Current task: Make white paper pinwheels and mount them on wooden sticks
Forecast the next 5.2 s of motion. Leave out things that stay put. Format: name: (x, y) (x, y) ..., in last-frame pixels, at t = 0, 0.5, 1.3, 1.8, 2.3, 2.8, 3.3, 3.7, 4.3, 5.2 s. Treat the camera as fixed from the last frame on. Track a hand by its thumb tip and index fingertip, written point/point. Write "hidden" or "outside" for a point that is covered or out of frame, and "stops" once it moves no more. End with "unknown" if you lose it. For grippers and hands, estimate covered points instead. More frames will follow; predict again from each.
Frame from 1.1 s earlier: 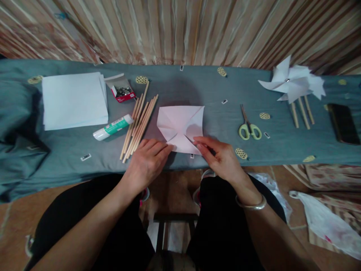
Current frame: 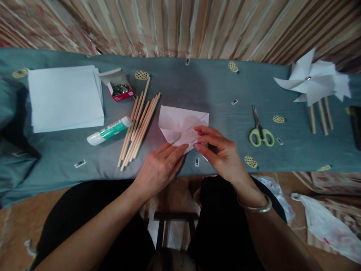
white paper pinwheel: (182, 132) (183, 133) (182, 133) (182, 133) (182, 134) (181, 134) (180, 134) (182, 133) (185, 136) (183, 142)
left hand: (183, 157)/(189, 147) (183, 161)/(188, 151) (183, 157)/(188, 150) (183, 156)/(188, 150) (183, 156)/(188, 151) (183, 156)/(188, 152) (183, 158)/(188, 153) (181, 158)/(188, 149) (165, 145)/(176, 138) (187, 167)/(190, 160)
right hand: (196, 146)/(193, 146) (191, 142)/(188, 140) (191, 142)/(186, 143) (191, 143)/(182, 139) (191, 143)/(180, 137) (188, 143)/(180, 136) (189, 146)/(178, 138) (204, 121)/(203, 104) (215, 137)/(214, 129) (207, 159)/(197, 153)

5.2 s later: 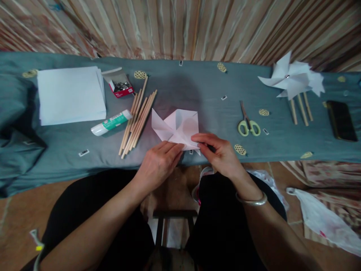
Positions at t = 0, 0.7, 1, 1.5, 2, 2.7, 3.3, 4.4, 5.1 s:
white paper pinwheel: (177, 131) (175, 130) (175, 131) (175, 131) (175, 131) (175, 131) (174, 130) (175, 131) (188, 140)
left hand: (181, 153)/(184, 147) (176, 158)/(182, 148) (176, 156)/(181, 148) (176, 155)/(181, 148) (175, 154)/(181, 148) (175, 154)/(182, 148) (176, 154)/(181, 149) (173, 155)/(179, 149) (197, 170)/(196, 156)
right hand: (199, 146)/(190, 141) (184, 140)/(181, 140) (183, 141)/(180, 139) (183, 141)/(176, 140) (183, 142)/(174, 139) (182, 143)/(174, 136) (183, 141)/(172, 136) (189, 119)/(181, 103) (213, 142)/(214, 136)

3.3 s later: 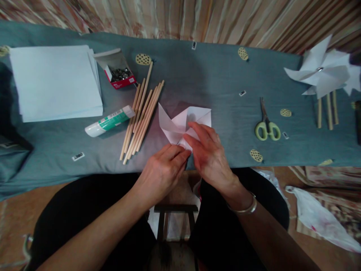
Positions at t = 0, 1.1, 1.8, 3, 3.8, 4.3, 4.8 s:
white paper pinwheel: (184, 132) (185, 132) (201, 144) stops
left hand: (187, 161)/(192, 154) (184, 161)/(190, 154) (212, 182)/(211, 166) (201, 172)/(211, 164) (203, 170)/(210, 162) stops
right hand: (194, 145)/(181, 138) (202, 118)/(194, 97) (229, 147)/(229, 138) (215, 154)/(209, 154) (214, 154)/(206, 152) stops

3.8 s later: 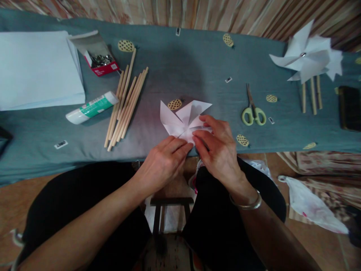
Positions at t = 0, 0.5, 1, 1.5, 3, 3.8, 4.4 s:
left hand: (187, 155)/(194, 147) (187, 155)/(193, 146) (187, 155)/(193, 146) (187, 155)/(192, 146) (154, 123)/(163, 118) (142, 119)/(154, 111) (144, 120)/(151, 107)
right hand: (197, 138)/(190, 137) (196, 138)/(192, 138) (197, 139)/(191, 136) (196, 139)/(185, 128) (194, 139)/(183, 132) (192, 139)/(182, 129) (189, 135)/(182, 131)

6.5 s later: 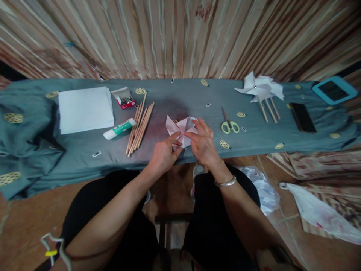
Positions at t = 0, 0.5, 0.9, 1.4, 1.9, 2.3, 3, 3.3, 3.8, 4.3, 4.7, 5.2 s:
left hand: (181, 149)/(182, 134) (183, 148)/(183, 133) (182, 149)/(183, 133) (183, 147)/(184, 135) (182, 150)/(184, 138) (168, 140)/(167, 128) (160, 137)/(158, 125) (160, 138)/(157, 127) (159, 135)/(157, 123) (173, 140)/(175, 131) (184, 150)/(185, 139) (184, 148)/(189, 145)
right hand: (193, 140)/(183, 135) (190, 139)/(182, 138) (190, 139)/(182, 138) (191, 142)/(181, 137) (190, 142)/(180, 138) (194, 140)/(182, 135) (192, 138)/(182, 134) (190, 140)/(182, 136) (195, 134)/(183, 129) (204, 128)/(194, 122) (192, 142)/(190, 142) (188, 138)/(187, 140)

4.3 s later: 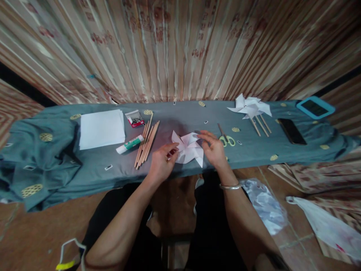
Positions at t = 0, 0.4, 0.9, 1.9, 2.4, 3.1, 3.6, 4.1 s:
left hand: (178, 153)/(180, 146) (187, 162)/(188, 152) (187, 160)/(192, 157) (186, 159)/(190, 156) (187, 159)/(190, 157) (175, 148)/(173, 140) (171, 141)/(176, 144) (172, 142)/(179, 144)
right hand: (204, 142)/(195, 137) (195, 155)/(193, 155) (191, 151)/(190, 153) (191, 149)/(191, 152) (191, 150)/(187, 151) (191, 155)/(187, 152) (192, 151)/(185, 150) (187, 159)/(182, 150)

